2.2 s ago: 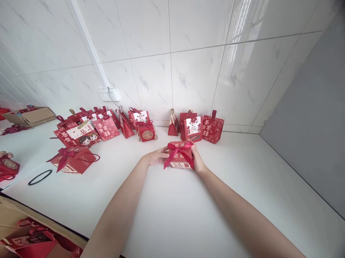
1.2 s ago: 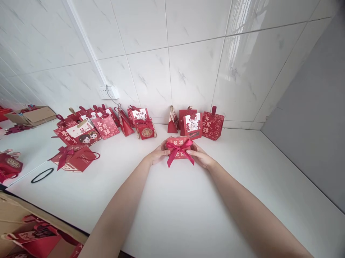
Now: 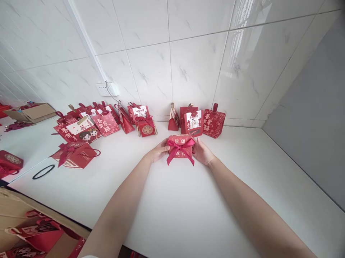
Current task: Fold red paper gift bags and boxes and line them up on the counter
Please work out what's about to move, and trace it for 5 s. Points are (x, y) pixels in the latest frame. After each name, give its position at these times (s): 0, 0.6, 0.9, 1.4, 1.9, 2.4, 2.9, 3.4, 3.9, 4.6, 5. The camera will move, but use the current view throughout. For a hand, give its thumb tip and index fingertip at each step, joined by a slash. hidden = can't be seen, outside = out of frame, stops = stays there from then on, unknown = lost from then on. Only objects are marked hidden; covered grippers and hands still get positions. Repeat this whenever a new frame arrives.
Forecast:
red gift box with ribbon bow and cord handles: (181, 148) (181, 151) (181, 150) (181, 145) (181, 146) (179, 144) (184, 145) (184, 145) (181, 143) (176, 138) (160, 130)
left hand: (171, 147)/(175, 137) (173, 155)/(178, 139) (174, 154)/(178, 139) (172, 143)/(172, 137) (178, 155)/(176, 137) (171, 140)/(175, 137) (170, 140)/(176, 145) (171, 141)/(176, 146) (175, 147)/(177, 138) (165, 136)/(171, 136) (148, 132)/(163, 133)
right hand: (195, 139)/(186, 136) (192, 143)/(185, 137) (191, 143)/(185, 138) (193, 139)/(188, 135) (194, 151)/(189, 133) (188, 152)/(185, 135) (196, 145)/(188, 139) (197, 146)/(188, 139) (192, 149)/(191, 133) (196, 139)/(189, 136) (197, 138)/(192, 135)

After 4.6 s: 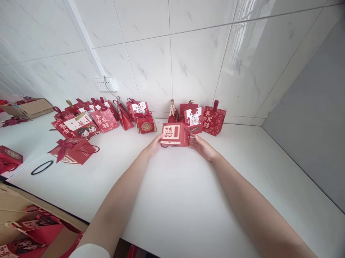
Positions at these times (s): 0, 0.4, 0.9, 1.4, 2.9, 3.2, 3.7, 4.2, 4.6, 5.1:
red gift box with ribbon bow and cord handles: (175, 135) (159, 127) (171, 139) (172, 139) (174, 139) (173, 139) (173, 139) (179, 140) (182, 146) (182, 147)
left hand: (164, 133)/(170, 133) (147, 129)/(162, 130) (161, 140)/(173, 139) (162, 140)/(174, 139) (163, 139)/(175, 140) (163, 138)/(175, 140) (164, 141)/(175, 139) (173, 145)/(173, 133) (166, 137)/(172, 137) (171, 149)/(170, 145)
right hand: (196, 136)/(188, 133) (197, 135)/(191, 132) (176, 147)/(180, 130) (179, 143)/(181, 130) (185, 141)/(183, 131) (174, 149)/(182, 129) (177, 146)/(182, 130) (188, 138)/(193, 127) (195, 140)/(190, 131) (189, 142)/(186, 138)

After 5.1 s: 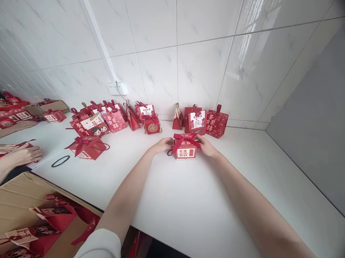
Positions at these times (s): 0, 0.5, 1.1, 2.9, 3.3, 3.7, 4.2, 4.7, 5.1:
red gift box with ribbon bow and cord handles: (185, 147) (180, 147) (174, 146) (179, 145) (182, 152) (174, 149) (180, 143) (172, 142) (160, 139)
left hand: (175, 148)/(174, 145) (158, 127)/(154, 127) (155, 125)/(152, 126) unknown
right hand: (192, 143)/(190, 138) (214, 130)/(214, 133) (190, 149)/(191, 148) (201, 130)/(192, 130) (204, 146)/(192, 142) (187, 153)/(188, 141) (187, 145)/(190, 138) (185, 148)/(194, 138) (190, 146)/(191, 143)

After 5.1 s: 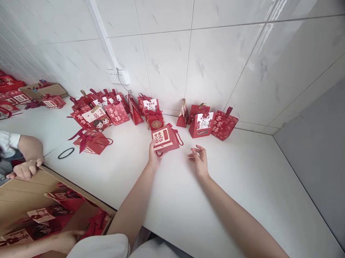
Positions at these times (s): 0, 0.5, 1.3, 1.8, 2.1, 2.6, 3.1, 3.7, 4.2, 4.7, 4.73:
red gift box with ribbon bow and cord handles: (164, 140) (178, 153) (180, 161) (185, 145) (192, 149) (191, 145) (195, 146) (194, 145) (185, 141) stops
left hand: (155, 139)/(160, 139) (166, 155)/(169, 140) (166, 150)/(165, 151) (147, 141)/(146, 142) (150, 141)/(149, 142) (148, 140)/(148, 140) (148, 139)/(157, 131) (163, 145)/(156, 129) (155, 149)/(157, 142) (181, 153)/(178, 140) (181, 153)/(178, 139)
right hand: (194, 151)/(196, 147) (194, 150)/(190, 146) (198, 157)/(195, 153) (234, 136)/(231, 139) (249, 133)/(240, 134) (252, 132)/(241, 133) (262, 131)/(248, 120) (243, 135)/(246, 119) (223, 140)/(224, 134) (186, 150)/(191, 134) (186, 149)/(190, 135)

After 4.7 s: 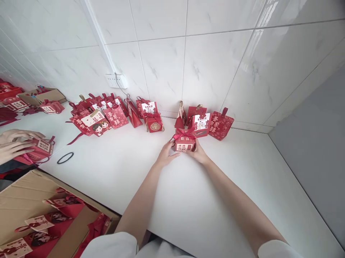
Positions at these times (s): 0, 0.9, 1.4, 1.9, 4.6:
red gift box with ribbon bow and cord handles: (185, 141) (176, 140) (176, 139) (152, 138) (177, 145)
left hand: (180, 154)/(177, 140) (165, 142)/(173, 141) (165, 143)/(171, 141) (149, 142)/(158, 137) (168, 155)/(165, 139)
right hand: (185, 150)/(188, 136) (176, 152)/(187, 136) (178, 152)/(187, 136) (188, 146)/(185, 146) (182, 149)/(180, 144)

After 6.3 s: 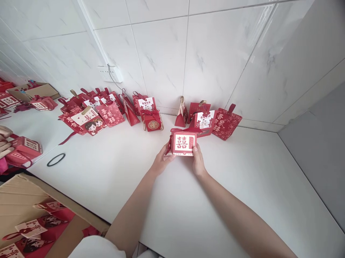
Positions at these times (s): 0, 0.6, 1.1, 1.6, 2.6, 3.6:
red gift box with ribbon bow and cord handles: (183, 143) (161, 145) (171, 152) (172, 159) (175, 165) (185, 163)
left hand: (176, 155)/(173, 141) (154, 146)/(164, 142) unknown
right hand: (195, 148)/(191, 140) (195, 146)/(190, 141) (194, 147)/(186, 144) (197, 149)/(190, 145) (180, 162)/(172, 152) (207, 153)/(214, 162)

